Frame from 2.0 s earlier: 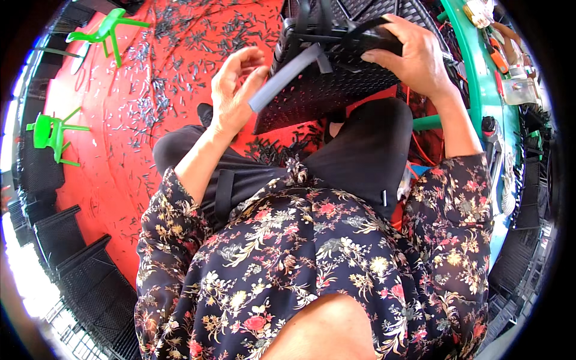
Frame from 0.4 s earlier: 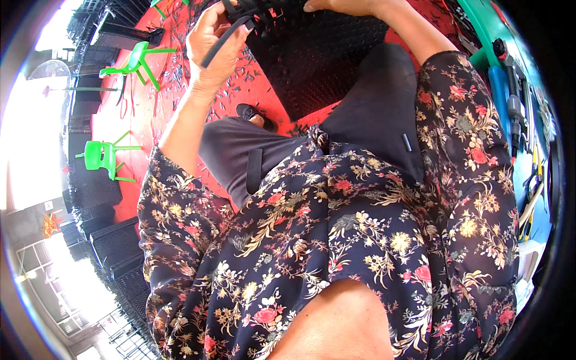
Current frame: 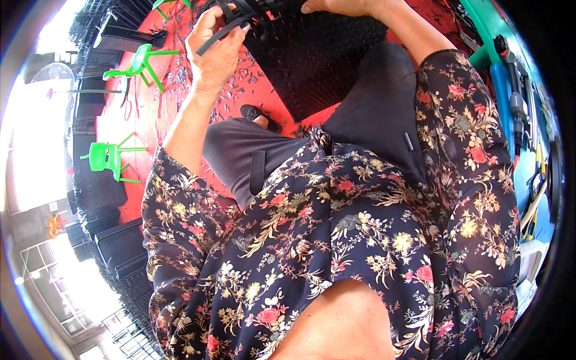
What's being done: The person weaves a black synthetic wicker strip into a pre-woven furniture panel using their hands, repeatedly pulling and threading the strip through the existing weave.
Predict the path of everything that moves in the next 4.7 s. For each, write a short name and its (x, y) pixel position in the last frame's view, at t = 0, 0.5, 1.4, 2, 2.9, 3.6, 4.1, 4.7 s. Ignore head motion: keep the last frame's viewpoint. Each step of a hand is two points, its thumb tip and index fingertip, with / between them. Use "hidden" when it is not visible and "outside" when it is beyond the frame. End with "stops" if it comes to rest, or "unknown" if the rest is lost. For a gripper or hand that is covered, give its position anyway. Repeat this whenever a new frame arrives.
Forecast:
black woven wicker furniture panel: (315, 49) (315, 50) (316, 52) (314, 52) (325, 24) (198, 121) (248, 105) (249, 90)
left hand: (245, 24)/(230, 9) (248, 26)/(231, 12) (260, 19)/(237, 16) (256, 50)/(234, 37) (239, 61)/(233, 51) (255, 88)/(253, 92) (198, 170)/(185, 155) (217, 145)/(218, 135)

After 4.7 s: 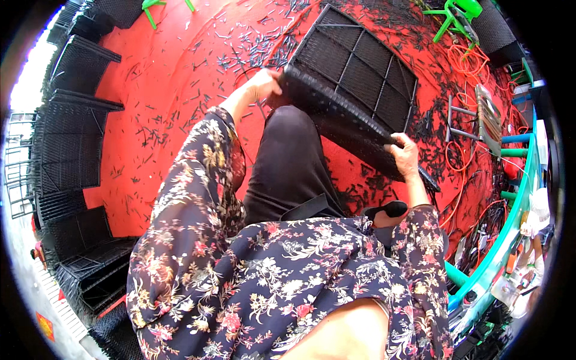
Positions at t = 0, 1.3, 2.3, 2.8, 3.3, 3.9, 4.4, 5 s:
black woven wicker furniture panel: (347, 97) (424, 134) (424, 127) (423, 124) (422, 123) (417, 124) stops
left hand: (278, 91)/(285, 86) (444, 118)/(438, 98) (445, 116)/(439, 95) (448, 117)/(445, 96) (450, 119)/(445, 94) (449, 117)/(448, 95) (452, 118)/(450, 100) (457, 123)/(467, 117)
right hand: (386, 147)/(389, 139) (459, 136)/(473, 131) (465, 136)/(479, 138) (464, 132)/(481, 138) (462, 128)/(481, 136) (459, 125)/(482, 135) (455, 124)/(484, 136) (452, 125)/(474, 137)

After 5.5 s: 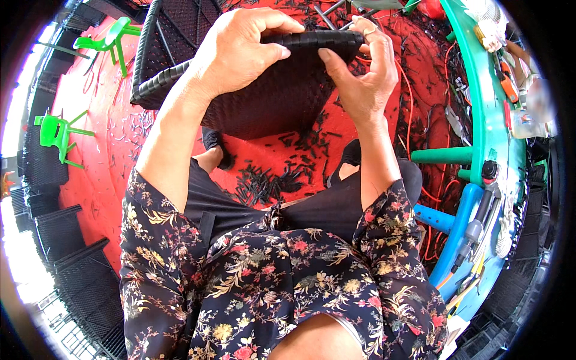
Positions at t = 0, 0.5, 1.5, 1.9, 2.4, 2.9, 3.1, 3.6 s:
black woven wicker furniture panel: (252, 101) (242, 116) (215, 115) (219, 180) (213, 195) (211, 196) (205, 196) (205, 194)
left hand: (282, 51)/(298, 32) (290, 65)/(288, 46) (283, 173)/(280, 152) (235, 236)/(230, 213) (219, 264)/(209, 236) (217, 267)/(206, 240) (220, 266)/(209, 240) (225, 268)/(217, 237)
right hand: (322, 48)/(351, 20) (316, 62)/(316, 41) (311, 182)/(322, 161) (283, 269)/(257, 220) (256, 250)/(235, 241) (239, 256)/(232, 250) (237, 255)/(234, 250) (243, 256)/(238, 251)

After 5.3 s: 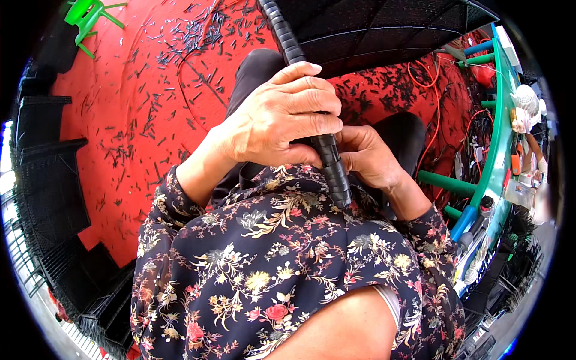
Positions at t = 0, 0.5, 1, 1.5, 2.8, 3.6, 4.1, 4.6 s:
black woven wicker furniture panel: (328, 38) (342, 42) (360, 46) (378, 62) (388, 61) (371, 57) (370, 92) (368, 97)
left hand: (318, 166)/(338, 125) (331, 157)/(351, 115) (363, 141)/(373, 94) (378, 133)/(374, 114) (366, 141)/(364, 131) (342, 134)/(342, 126) (321, 101)/(319, 98) (321, 99)/(318, 98)
right hand: (326, 164)/(318, 155) (336, 152)/(327, 147) (371, 136)/(361, 125) (388, 131)/(381, 115) (381, 138)/(377, 132) (362, 132)/(356, 128) (378, 133)/(374, 131) (391, 137)/(382, 128)

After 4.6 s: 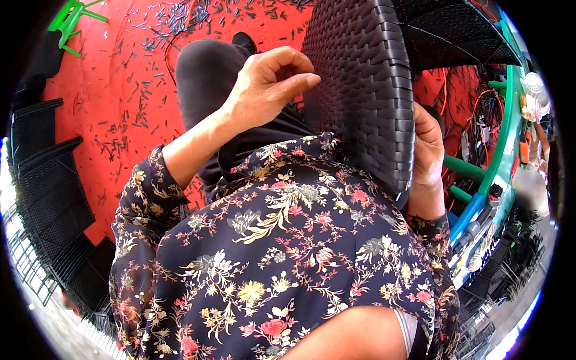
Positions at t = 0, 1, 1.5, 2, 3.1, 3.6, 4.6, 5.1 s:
black woven wicker furniture panel: (369, 76) (371, 58) (365, 57) (370, 64) (430, 80) (423, 91) (434, 91) (419, 77)
left hand: (313, 80)/(310, 78) (351, 140)/(380, 116) (362, 136)/(382, 120) (333, 105)/(342, 92) (312, 77)/(315, 74) (305, 113)/(302, 108) (282, 115)/(282, 116) (281, 118)/(281, 119)
right hand: (397, 125)/(387, 113) (408, 127)/(402, 114) (444, 113)/(406, 87) (414, 85)/(416, 36) unknown

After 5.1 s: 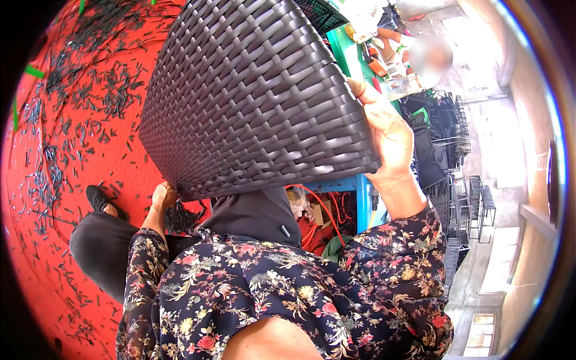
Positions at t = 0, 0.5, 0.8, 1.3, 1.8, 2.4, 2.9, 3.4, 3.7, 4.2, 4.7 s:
black woven wicker furniture panel: (256, 103) (255, 108) (244, 113) (200, 121) (195, 104) (196, 107) (197, 116) (201, 114) (201, 115) (204, 125) (205, 124)
left hand: (172, 192)/(172, 192) (174, 194)/(174, 194) (175, 191)/(174, 192) (188, 162)/(186, 158) (218, 152)/(216, 142) (219, 163)/(217, 158) (229, 173)/(220, 170) (232, 166)/(220, 159) (233, 165)/(227, 157) (236, 165)/(232, 160) (231, 165)/(232, 159)
right hand: (375, 108)/(339, 82) (371, 126)/(339, 100) (339, 143)/(319, 118) (252, 119)/(239, 117) (237, 125)/(226, 121) (236, 142)/(228, 140) (242, 153)/(226, 140) (242, 147)/(234, 136) (247, 142)/(237, 134) (248, 147)/(237, 143) (248, 147)/(238, 145)

